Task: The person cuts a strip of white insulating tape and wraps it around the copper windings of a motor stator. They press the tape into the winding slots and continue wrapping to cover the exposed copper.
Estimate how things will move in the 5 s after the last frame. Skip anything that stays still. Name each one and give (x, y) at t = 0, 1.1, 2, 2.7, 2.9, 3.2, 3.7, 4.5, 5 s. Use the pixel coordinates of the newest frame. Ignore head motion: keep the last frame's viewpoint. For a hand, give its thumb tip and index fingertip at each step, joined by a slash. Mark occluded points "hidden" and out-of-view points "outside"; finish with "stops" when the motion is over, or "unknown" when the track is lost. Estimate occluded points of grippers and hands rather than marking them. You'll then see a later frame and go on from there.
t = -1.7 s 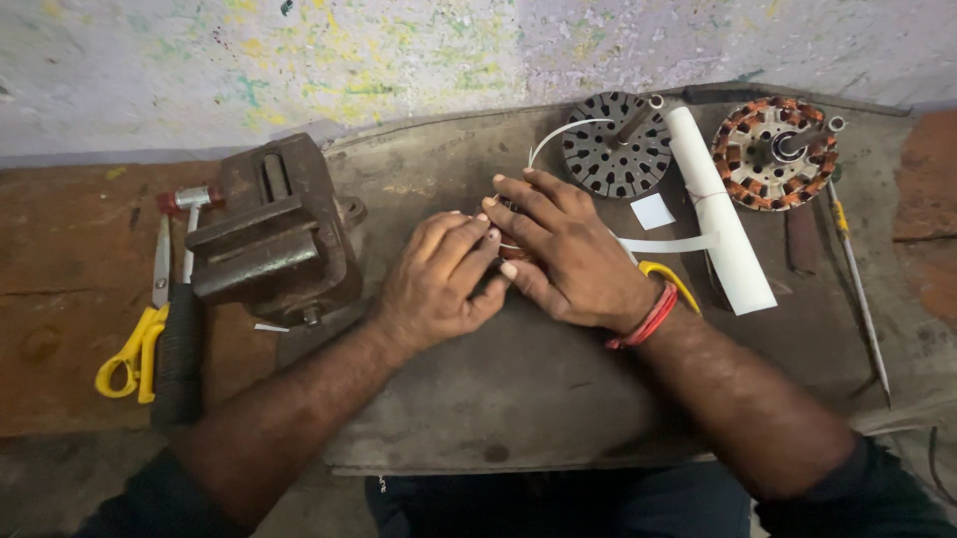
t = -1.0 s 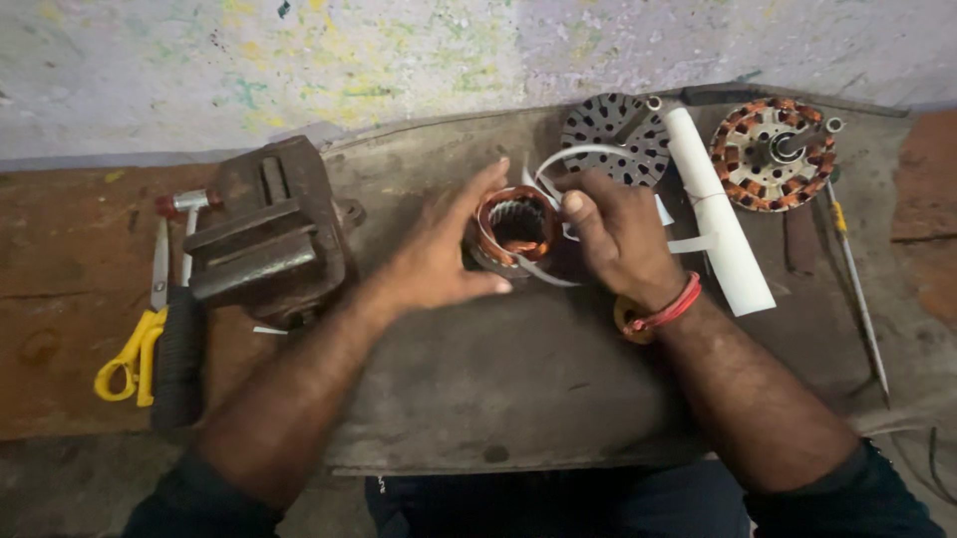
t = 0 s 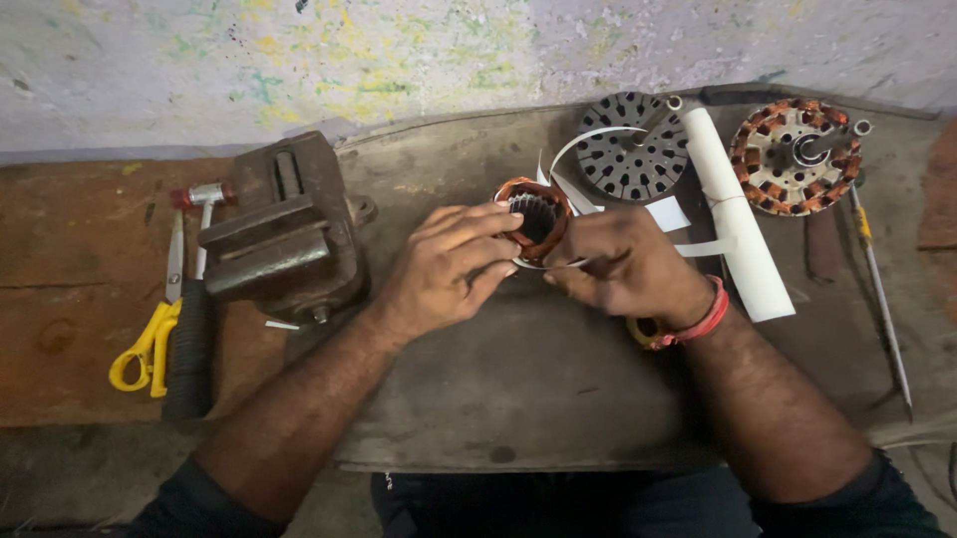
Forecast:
short white insulating strip: (541, 267) (502, 279) (506, 282) (532, 267) (537, 269) (531, 264) (538, 230) (548, 234) (544, 236)
left hand: (512, 269)/(510, 254) (492, 261)/(493, 260) (497, 267)/(499, 258) (509, 263)/(510, 245) (511, 264)/(514, 247) (509, 264)/(505, 253) (505, 247)/(503, 237) stops
right hand: (553, 277)/(562, 273) (544, 277)/(538, 253) (524, 244)/(528, 227) (545, 300)/(571, 261) (555, 295)/(560, 276) (555, 269)/(563, 269) (559, 216)/(558, 214) (568, 228)/(573, 224) (568, 216)/(575, 210)

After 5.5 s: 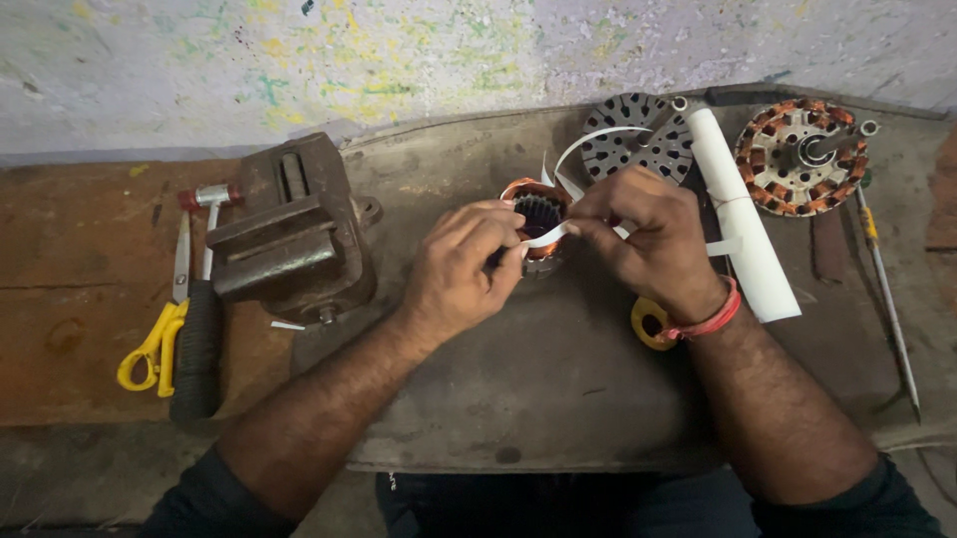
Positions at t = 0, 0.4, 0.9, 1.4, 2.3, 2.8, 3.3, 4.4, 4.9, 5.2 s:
short white insulating strip: (547, 238) (549, 242) (553, 238) (552, 240) (560, 237) (555, 234) (551, 230) (536, 255) stops
left hand: (519, 246)/(508, 241) (526, 256)/(523, 242) (516, 267)/(517, 252) (568, 293)/(513, 157) (520, 243)/(525, 227) (515, 238)/(518, 229) (512, 234)/(517, 228) (504, 249)/(513, 244) stops
right hand: (571, 224)/(584, 217) (571, 239)/(574, 238) (585, 213)/(590, 216) (609, 175)/(584, 165) (561, 252)/(553, 228) (558, 246)/(557, 224) (557, 241)/(554, 215) (538, 240)/(543, 233) (561, 201)/(568, 197) (581, 186)/(583, 195)

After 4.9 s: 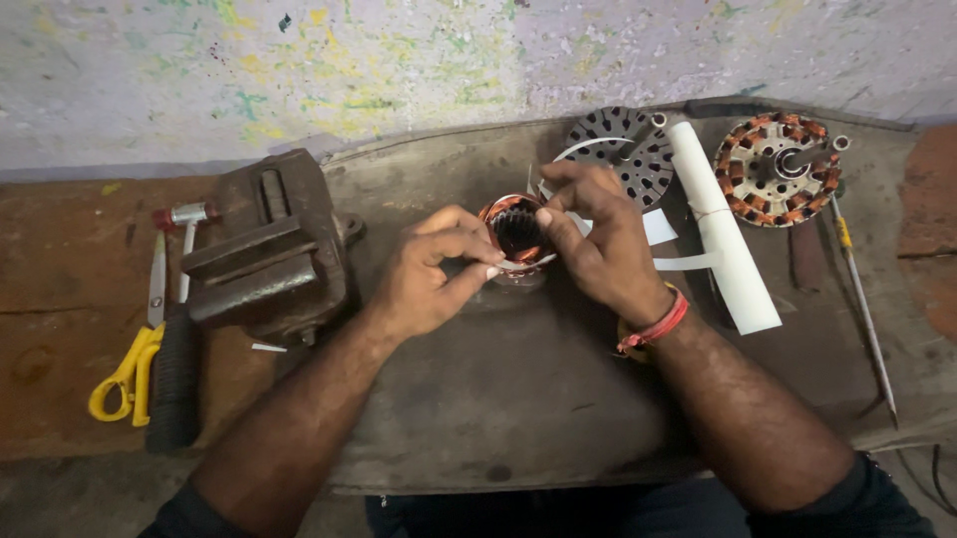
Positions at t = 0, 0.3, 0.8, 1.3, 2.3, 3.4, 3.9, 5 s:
short white insulating strip: (523, 266) (522, 268) (520, 272) (508, 274) (514, 283) (510, 292) (502, 286) (502, 286)
left hand: (488, 266)/(496, 257) (494, 269)/(499, 258) (490, 267)/(496, 259) (480, 269)/(484, 261) (505, 252)/(508, 221) (486, 253)/(493, 243) (531, 322)/(489, 167) (515, 248)/(553, 219)
right hand: (543, 217)/(550, 213) (562, 202)/(565, 211) (572, 202)/(581, 198) (580, 199)/(580, 189) (568, 230)/(570, 228) (589, 212)/(596, 207) (579, 237)/(579, 223) (582, 277)/(593, 265)

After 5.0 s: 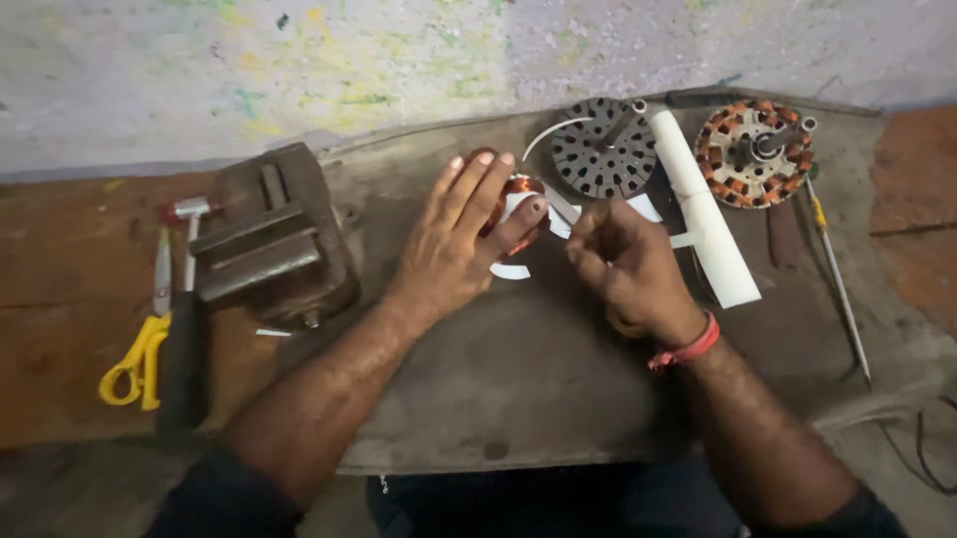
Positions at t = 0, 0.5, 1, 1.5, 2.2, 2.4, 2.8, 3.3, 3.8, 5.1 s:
small copper-wound motor stator: (513, 214) (494, 210) (499, 211) (498, 212) (501, 211) (498, 208) (492, 203) (515, 215) stops
short white insulating strip: (508, 272) (508, 272) (508, 272) (508, 272) (508, 272) (508, 272) (508, 272) (520, 254) (513, 254) (512, 259)
left hand: (510, 230)/(544, 198) (481, 229)/(523, 166) (480, 234)/(525, 177) (478, 232)/(524, 165) (478, 236)/(526, 164) (475, 238)/(527, 165) (488, 243)/(518, 158) (541, 262)/(486, 149) (498, 314)/(508, 192) (491, 265)/(492, 223)
right hand: (574, 255)/(584, 243) (523, 226)/(527, 235) (544, 237)/(534, 243) (530, 245)/(515, 246) (499, 213)/(504, 204) (499, 216)/(509, 213) (542, 191)/(540, 174) (550, 174)/(552, 195) (543, 280)/(551, 246) (547, 267)/(545, 261)

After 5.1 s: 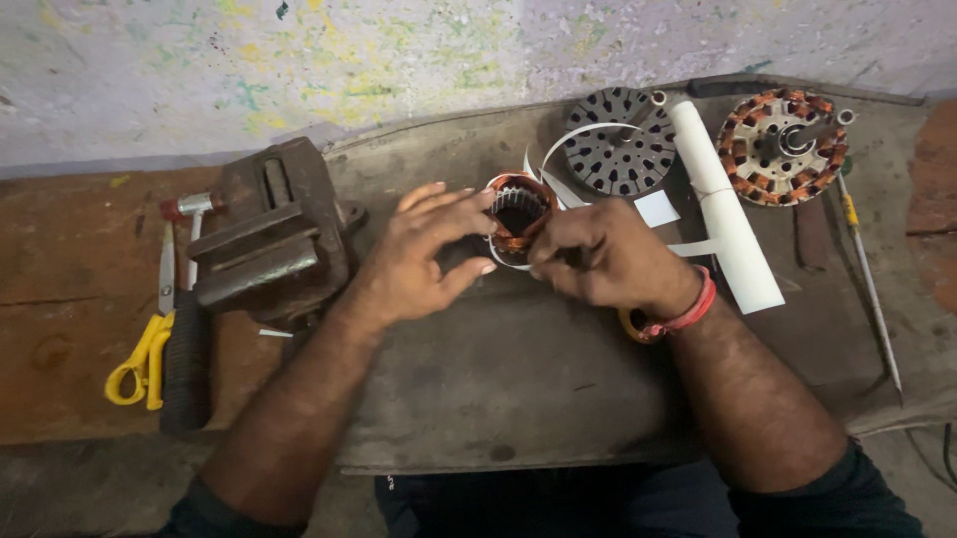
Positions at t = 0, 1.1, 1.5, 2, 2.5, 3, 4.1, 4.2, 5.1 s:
short white insulating strip: (507, 265) (513, 226) (517, 231) (517, 234) (520, 234) (515, 237) (518, 233) (505, 234) (500, 232)
left hand: (486, 269)/(488, 226) (484, 229)/(475, 223) (489, 236)/(480, 229) (493, 236)/(482, 226) (496, 240)/(485, 230) (495, 250)/(486, 229) (497, 258)/(464, 169) (508, 271)/(490, 193) (501, 261)/(468, 183)
right hand: (544, 273)/(542, 266) (552, 210)/(557, 210) (550, 220)/(560, 215) (546, 226)/(555, 219) (547, 232)/(560, 228) (551, 237)/(553, 230) (528, 253)/(522, 203) (526, 234)/(512, 175) (517, 201)/(506, 143)

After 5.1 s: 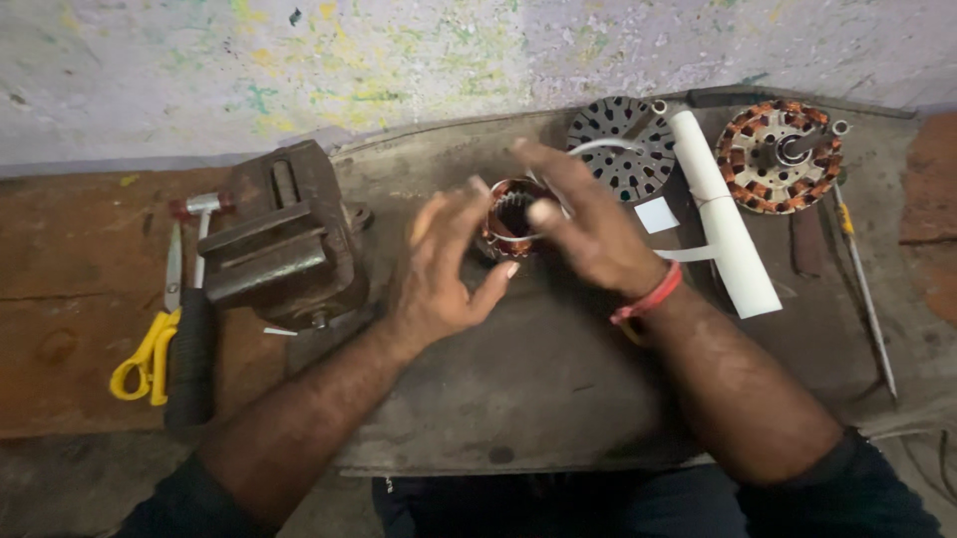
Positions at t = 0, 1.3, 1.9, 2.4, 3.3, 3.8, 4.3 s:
short white insulating strip: (514, 239) (530, 255) (523, 255) (523, 245) (532, 242) (530, 243) (522, 242)
left hand: (513, 268)/(485, 191) (514, 260)/(510, 245) (515, 264)/(504, 251) (513, 256)/(502, 252) (516, 252)/(505, 246) (545, 280)/(527, 218) (518, 261)/(519, 227)
right hand: (532, 209)/(522, 153) (549, 270)/(553, 253) (542, 259)/(552, 247) (535, 241)/(550, 232) (548, 230)/(547, 221) (561, 231)/(546, 221) (556, 246)/(536, 226)

